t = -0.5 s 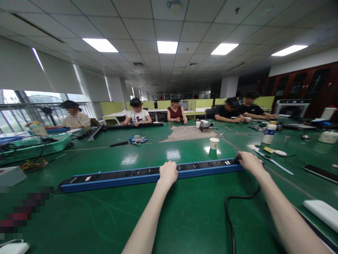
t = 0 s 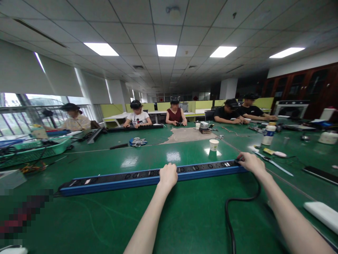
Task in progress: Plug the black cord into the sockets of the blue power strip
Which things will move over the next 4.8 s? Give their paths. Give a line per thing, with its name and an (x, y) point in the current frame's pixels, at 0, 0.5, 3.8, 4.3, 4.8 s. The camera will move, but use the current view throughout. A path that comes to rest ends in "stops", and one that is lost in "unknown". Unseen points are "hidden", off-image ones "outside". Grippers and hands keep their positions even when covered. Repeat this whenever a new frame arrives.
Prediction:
black power cord with plug: (244, 200) (252, 199) hidden hidden (244, 185)

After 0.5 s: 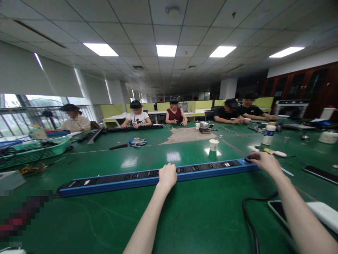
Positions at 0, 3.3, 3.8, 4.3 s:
black power cord with plug: (252, 199) hidden hidden (245, 185)

